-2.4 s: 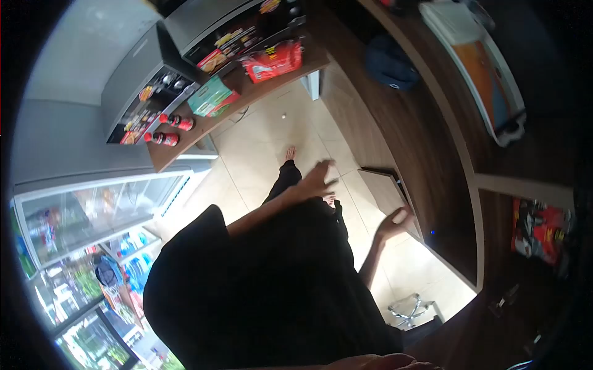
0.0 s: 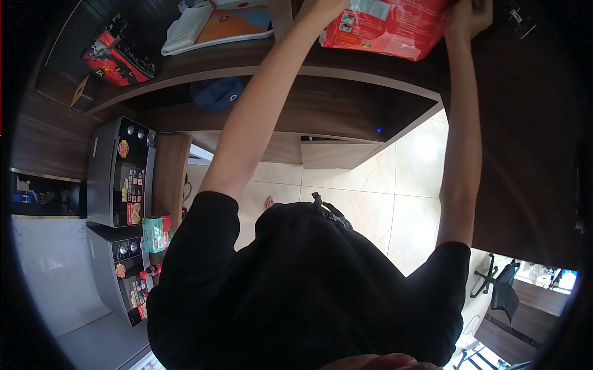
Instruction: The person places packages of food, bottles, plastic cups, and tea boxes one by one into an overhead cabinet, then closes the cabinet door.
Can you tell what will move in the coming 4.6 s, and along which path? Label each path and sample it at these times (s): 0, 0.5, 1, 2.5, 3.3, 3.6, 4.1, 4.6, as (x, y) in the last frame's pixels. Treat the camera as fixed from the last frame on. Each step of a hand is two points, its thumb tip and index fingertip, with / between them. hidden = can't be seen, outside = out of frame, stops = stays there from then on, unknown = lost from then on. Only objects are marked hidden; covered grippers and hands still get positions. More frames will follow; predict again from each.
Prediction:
red G7 coffee bag: (385, 23) (387, 24) (388, 24) (399, 15) stops
stacked green and red Cozy tea boxes: (157, 233) (157, 233) (157, 233) (159, 231) (210, 177) (301, 159) (315, 78) (323, 38)
left hand: outside outside (357, 18)/outside (151, 253)/(158, 243) (179, 193)/(195, 184) (240, 164)/(267, 151) (267, 122)/(285, 103) (286, 69)/(302, 68)
right hand: outside outside (410, 67)/(436, 70) (152, 213)/(159, 209) (213, 171)/(225, 158) (330, 157)/(334, 146) (338, 38)/(337, 34) outside/(339, 7)

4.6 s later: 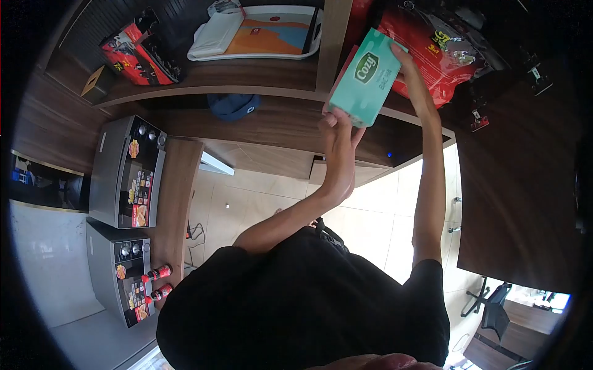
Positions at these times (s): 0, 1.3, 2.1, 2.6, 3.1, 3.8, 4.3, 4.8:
red G7 coffee bag: (434, 57) (434, 57) (434, 57) (434, 57) (434, 57) (419, 66) (416, 68) (394, 64)
stacked green and red Cozy tea boxes: (365, 79) (387, 64) (378, 64) (374, 69) (358, 66) (361, 46) (361, 44) (361, 49)
left hand: (336, 110)/(345, 107) (388, 84)/(353, 63) (391, 116)/(369, 86) (367, 124)/(349, 89) (344, 106)/(342, 110) (377, 103)/(375, 91) (369, 88)/(375, 76) (374, 97)/(368, 84)
right hand: (398, 46)/(382, 48) (419, 73)/(432, 75) (395, 75)/(431, 66) (369, 102)/(413, 76) (349, 80)/(371, 52) (406, 90)/(444, 87) (411, 98)/(441, 92) (381, 87)/(411, 76)

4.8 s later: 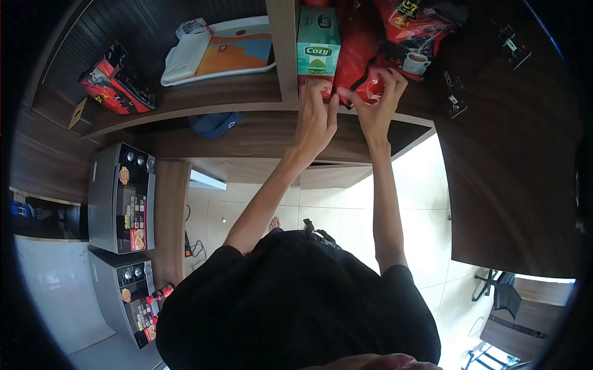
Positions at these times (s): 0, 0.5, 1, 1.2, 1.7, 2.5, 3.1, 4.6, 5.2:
red G7 coffee bag: (417, 32) (414, 21) (412, 53) (407, 58) (404, 64) (402, 72) stops
stacked green and red Cozy tea boxes: (318, 53) (318, 50) (318, 50) (318, 51) (312, 65) stops
dark sauce bottle with red cap: (161, 294) (161, 294) (161, 294) (161, 294) (161, 294) (161, 294) (161, 294) (416, 170) (443, 61)
dark sauce bottle with red cap: (163, 314) (163, 314) (163, 314) (163, 314) (163, 314) (163, 314) (163, 314) (322, 211) (353, 193)
left hand: (339, 99)/(330, 87) (365, 96)/(352, 87) (346, 86)/(348, 82) (349, 83)/(350, 82) (348, 111)/(345, 98) (269, 222)/(258, 215) (175, 311)/(174, 323) (334, 228)/(318, 199) (362, 214)/(349, 179)
right hand: (344, 88)/(374, 72) (406, 51)/(443, 51) (393, 80)/(440, 71) (383, 84)/(427, 68) (377, 96)/(421, 77) (312, 195)/(314, 182) (177, 284)/(168, 274) (399, 176)/(427, 161) (427, 68)/(446, 63)

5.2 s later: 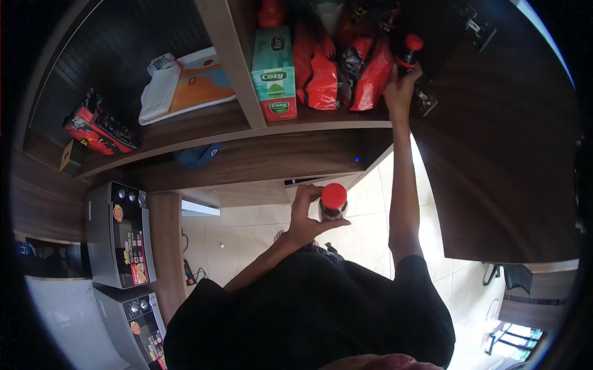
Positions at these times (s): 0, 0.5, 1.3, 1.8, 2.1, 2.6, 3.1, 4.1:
dark sauce bottle with red cap: (408, 55) (400, 36) (397, 37) hidden hidden hidden hidden hidden
dark sauce bottle with red cap: (333, 203) (329, 212) (409, 150) (401, 75) (400, 81) (398, 89) (393, 75) (397, 60)
wooden cabinet door: (500, 162) (500, 162) (500, 162) (500, 162) (500, 162) (500, 162) (500, 162) (513, 171)
left hand: (345, 223)/(326, 191) (337, 234)/(322, 198) (404, 173)/(391, 130) (395, 117)/(388, 95) (391, 122)/(388, 101) (396, 113)/(403, 95) (404, 111)/(401, 89) (356, 232)/(354, 222)
right hand: (393, 66)/(411, 57) (382, 53)/(384, 49) (367, 167)/(384, 152) (386, 96)/(410, 82) (386, 98)/(409, 85) (384, 104)/(410, 89) (377, 111)/(396, 92) (460, 257)/(455, 248)

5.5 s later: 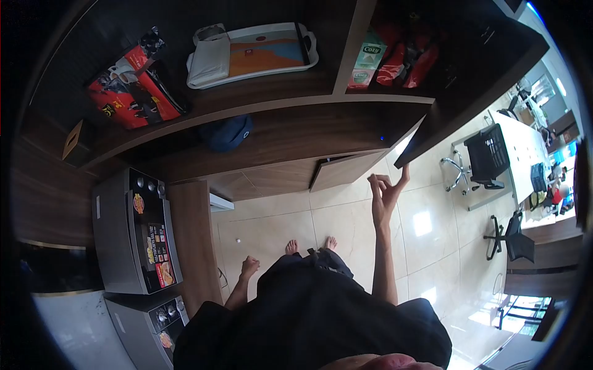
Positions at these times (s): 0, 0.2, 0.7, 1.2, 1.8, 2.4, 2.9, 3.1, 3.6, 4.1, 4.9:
wooden cabinet door: (473, 92) (474, 88) (461, 111) (478, 114) (464, 85) (451, 67) (444, 42) (439, 37) (438, 32) (450, 34) (463, 43)
left hand: (258, 261)/(256, 261) (260, 263)/(257, 263) (417, 186)/(415, 179) (482, 100)/(473, 80) (451, 65)/(452, 34) (436, 55)/(432, 27) (421, 48)/(420, 22) (419, 48)/(418, 21) (418, 47)/(417, 21) (428, 38)/(427, 9) (424, 24)/outside
right hand: (374, 178)/(404, 160) (406, 191)/(401, 188) (389, 221)/(387, 215) (391, 231)/(390, 227) (383, 228)/(381, 223) (384, 223)/(383, 219) (374, 210)/(372, 207) (369, 204)/(366, 201) (364, 203)/(363, 199) (368, 213)/(367, 209) (366, 209)/(363, 204)

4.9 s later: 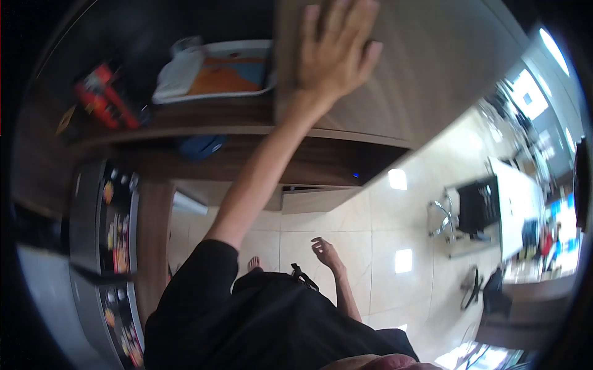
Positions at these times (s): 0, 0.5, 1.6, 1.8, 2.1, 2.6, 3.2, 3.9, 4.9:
wooden cabinet door: (394, 60) (498, 136) (498, 136) (498, 136) (498, 136) (498, 136) (498, 136) (401, 60) (362, 18)
left hand: (376, 42)/(368, 1) (306, 246)/(307, 229) (266, 268)/(264, 265) (265, 267)/(264, 264) (270, 267)/(269, 265) (280, 275)/(279, 273) (270, 246)/(268, 243) (363, 85)/(364, 51) (358, 68)/(366, 42)
right hand: (314, 247)/(313, 241) (392, 281)/(390, 275) unknown

